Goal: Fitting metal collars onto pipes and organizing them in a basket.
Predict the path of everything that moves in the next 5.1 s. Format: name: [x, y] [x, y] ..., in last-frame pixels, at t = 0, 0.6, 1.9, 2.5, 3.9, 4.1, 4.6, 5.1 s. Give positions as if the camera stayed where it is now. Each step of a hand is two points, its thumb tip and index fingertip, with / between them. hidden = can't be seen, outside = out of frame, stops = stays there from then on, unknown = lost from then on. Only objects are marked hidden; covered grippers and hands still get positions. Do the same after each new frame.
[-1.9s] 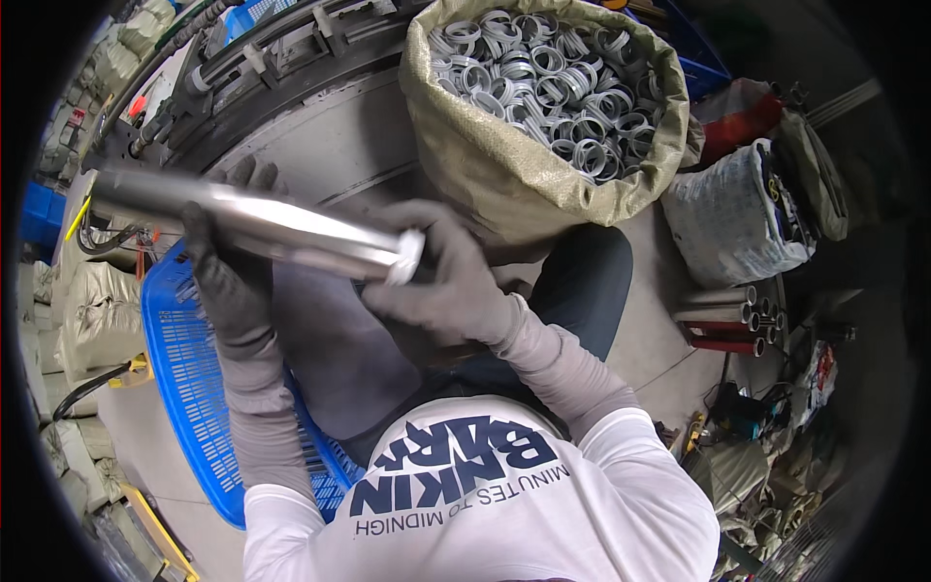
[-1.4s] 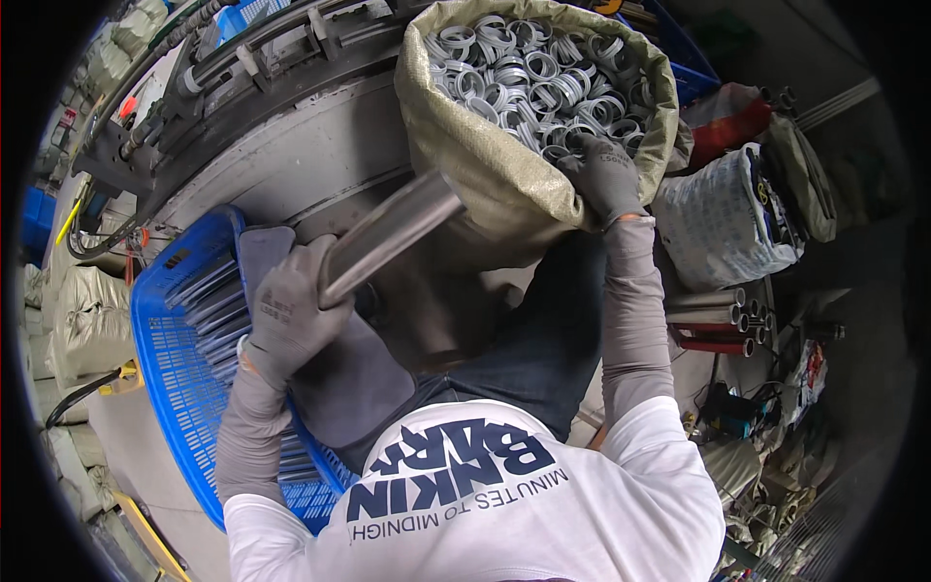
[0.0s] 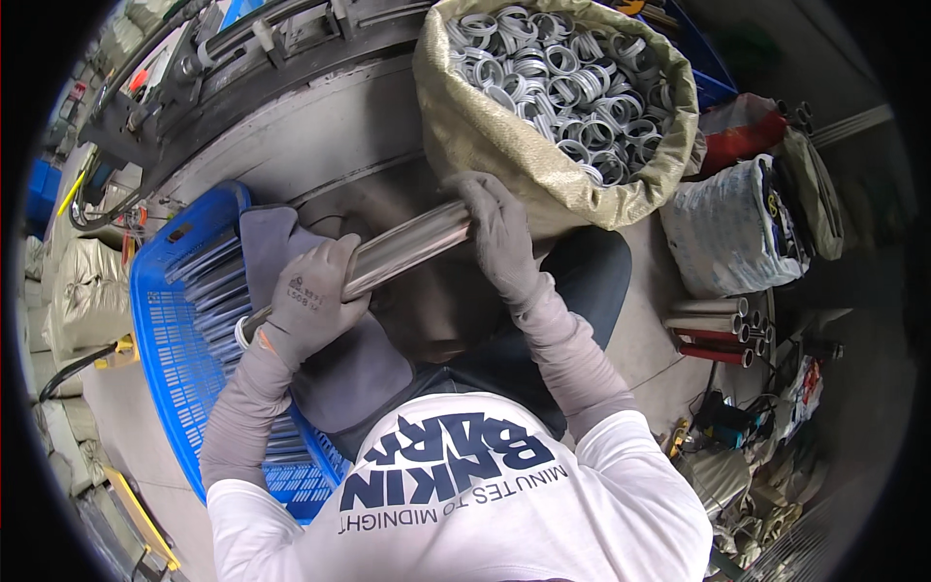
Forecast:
shiny steel pipe: [364, 268] [298, 172] [294, 9] hidden hidden hidden hidden hidden
shiny steel pipe: hidden hidden hidden [227, 342] [319, 198] [162, 240] [333, 253] [333, 253]
grey metal collar: [244, 333] [184, 250] hidden hidden hidden hidden hidden hidden
grey metal collar: [473, 218] [421, 108] outside hidden hidden hidden hidden hidden
grey metal collar: hidden [618, 170] [480, 204] [445, 224] [463, 216] [333, 258] [233, 344] [234, 343]
left hand: [359, 291]/[357, 245] [294, 199]/[290, 142] [283, 423]/[280, 407] [240, 335]/[229, 333] [227, 235]/[204, 203] [103, 223]/[125, 186] [340, 268]/[332, 216] [345, 270]/[338, 218]
right hand: [462, 191]/[449, 186] [612, 160]/[620, 155] [479, 200]/[461, 183] [459, 189]/[410, 203] [447, 204]/[445, 187] [486, 102]/[490, 71] [497, 112]/[485, 85] [493, 101]/[496, 83]

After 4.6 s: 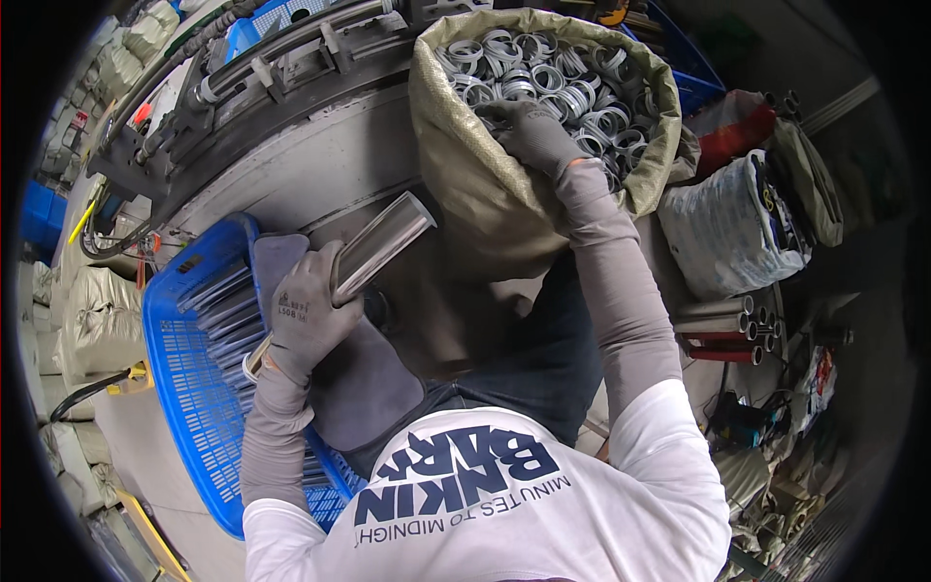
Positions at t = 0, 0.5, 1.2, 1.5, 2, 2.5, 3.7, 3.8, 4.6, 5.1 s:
shiny steel pipe: [342, 279] [342, 279] [352, 287] [351, 297] [350, 301] [323, 287] [312, 35] [312, 35] hidden hidden
grey metal collar: hidden hidden [472, 220] [458, 241] [448, 249] [410, 221] hidden hidden hidden hidden
grey metal collar: hidden hidden hidden hidden hidden hidden [465, 257] [481, 248] [447, 248] [441, 254]
left hand: [349, 294]/[340, 245] [355, 295]/[346, 246] [360, 303]/[358, 256] [370, 309]/[364, 262] [371, 313]/[364, 263] [321, 320]/[315, 268] [285, 151]/[286, 119] [252, 243]/[248, 217] [330, 464]/[324, 454] [280, 340]/[256, 297]
right hand: [489, 138]/[477, 112] [485, 127]/[487, 109] [464, 233]/[459, 210] [430, 250]/[429, 219] [442, 223]/[426, 225] [539, 157]/[551, 145] [472, 248]/[456, 235] [485, 235]/[462, 224] [457, 214]/[422, 225] [449, 218]/[410, 238]

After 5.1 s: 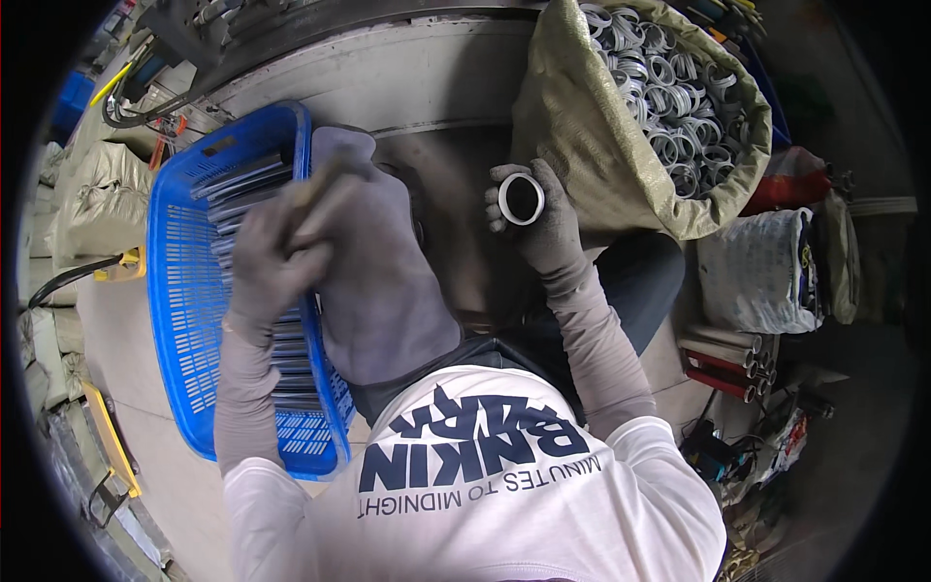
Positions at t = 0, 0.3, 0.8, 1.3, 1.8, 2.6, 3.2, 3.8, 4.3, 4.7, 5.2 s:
shiny steel pipe: [303, 226] [391, 221] [381, 226] [375, 94] [408, 186] [414, 207] [422, 217] [432, 217] [425, 218] [423, 212] outside
grey metal collar: [521, 198] [520, 198] [494, 211] [540, 174] [437, 205] [277, 273] [276, 264] [284, 266] [279, 262] [276, 267] outside
grey metal collar: hidden hidden hidden hidden hidden [656, 148] [572, 186] [560, 192] [559, 197] [546, 178] outside
left hand: [316, 245]/[301, 190] [432, 239]/[447, 178] [440, 247]/[451, 184] [254, 85]/[287, 49] [416, 199]/[424, 127] [421, 227]/[440, 163] [429, 236]/[449, 174] [438, 236]/[457, 173] [439, 239]/[460, 175] [401, 239]/[421, 169] outside
right hand: [539, 164]/[492, 171] [529, 185]/[506, 170] [504, 180]/[487, 181] [552, 147]/[530, 138] [649, 151]/[648, 126] [648, 174]/[664, 110] [564, 184]/[561, 144] [572, 173]/[546, 152] [552, 169]/[525, 170] [558, 150]/[551, 137] [658, 118]/[668, 117]

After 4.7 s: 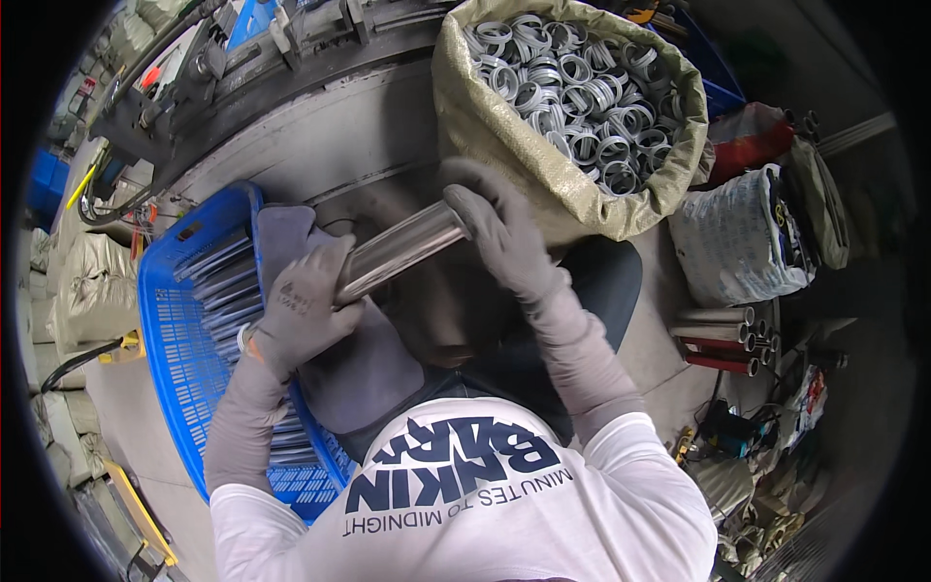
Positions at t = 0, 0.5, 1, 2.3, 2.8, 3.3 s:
shiny steel pipe: [356, 274] [293, 24] [303, 11] hidden hidden hidden
shiny steel pipe: hidden hidden hidden [256, 349] [331, 286] [345, 275]
grey metal collar: [244, 340] [180, 100] [209, 61] hidden hidden hidden
grey metal collar: [463, 217] outside outside hidden hidden hidden
grey metal collar: hidden hidden [468, 246] [450, 226] [452, 210] [457, 224]
left hand: [347, 298]/[351, 232] [301, 35]/[307, 0] [324, 11]/outside [263, 344]/[252, 339] [354, 298]/[357, 244] [380, 287]/[372, 232]
right hand: [467, 187]/[461, 176] [584, 120]/[597, 116] [475, 267]/[462, 218] [469, 195]/[422, 199] [477, 212]/[465, 199] [453, 221]/[437, 201]

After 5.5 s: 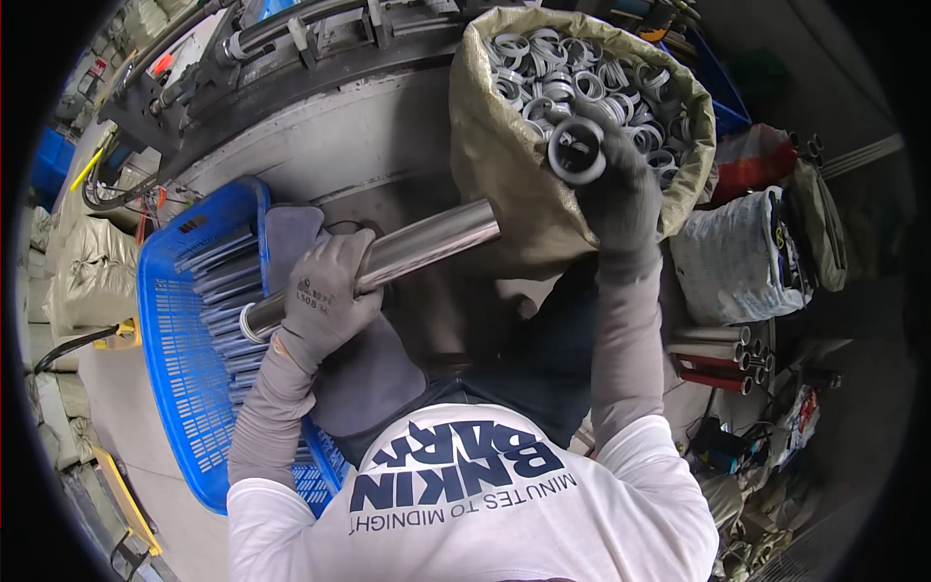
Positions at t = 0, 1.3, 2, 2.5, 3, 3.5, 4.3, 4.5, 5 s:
shiny steel pipe: [371, 265] [378, 270] [338, 241] outside [337, 8] outside hidden hidden hidden
shiny steel pipe: hidden hidden hidden hidden hidden hidden [233, 307] [307, 301] [339, 293]
grey metal collar: [250, 323] [256, 328] [217, 295] [212, 52] hidden hidden hidden hidden hidden
grey metal collar: [576, 150] [497, 232] [461, 203] outside outside outside hidden hidden hidden
grey metal collar: hidden hidden [640, 152] [480, 244] [489, 246] [503, 228] [463, 237] [455, 243] [451, 255]
left hand: [369, 285]/[369, 236] [375, 293]/[376, 242] [334, 263]/[334, 209] [338, 5]/outside [349, 39]/[363, 6] [258, 343]/[254, 323] [252, 307]/[237, 286] [352, 299]/[353, 247] [402, 291]/[404, 238]
right hand: [601, 135]/[569, 105] [545, 183]/[566, 158] [652, 172]/[645, 120] [501, 247]/[470, 221] [497, 246]/[474, 224] [510, 224]/[495, 206] [479, 206]/[440, 212] [461, 220]/[437, 225] [441, 243]/[431, 230]

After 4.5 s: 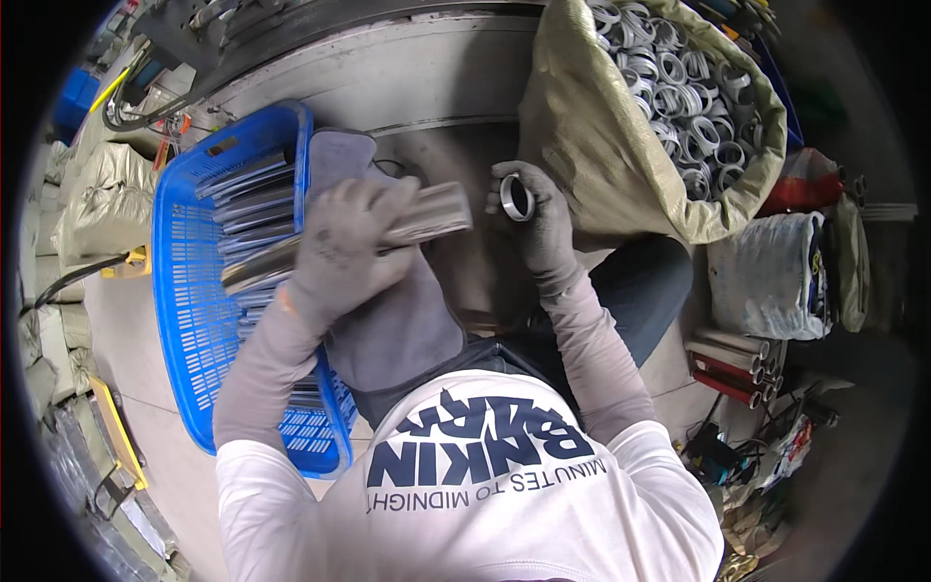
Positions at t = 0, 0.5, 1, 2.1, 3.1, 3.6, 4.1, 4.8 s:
shiny steel pipe: [349, 237] [383, 232] [392, 151] [424, 220] [420, 227] [396, 217] [397, 211] outside
grey metal collar: [516, 196] [511, 208] [549, 199] [274, 265] [271, 272] [265, 285] [268, 279] outside
grey metal collar: hidden hidden hidden [572, 207] [544, 197] [520, 172] [519, 176] outside
grey metal collar: hidden hidden hidden hidden hidden hidden [698, 143] [511, 217]
left hand: [401, 240]/[412, 183] [454, 239]/[466, 182] [403, 204]/[345, 133] [438, 232]/[451, 183] [444, 237]/[456, 184] [398, 237]/[404, 186] [398, 240]/[406, 187] outside
right hand: [528, 173]/[499, 174] [504, 193]/[494, 178] [544, 188]/[545, 166] [564, 236]/[563, 166] [547, 165]/[522, 167] [690, 136]/[703, 130] [680, 158]/[724, 116] [525, 204]/[500, 194]

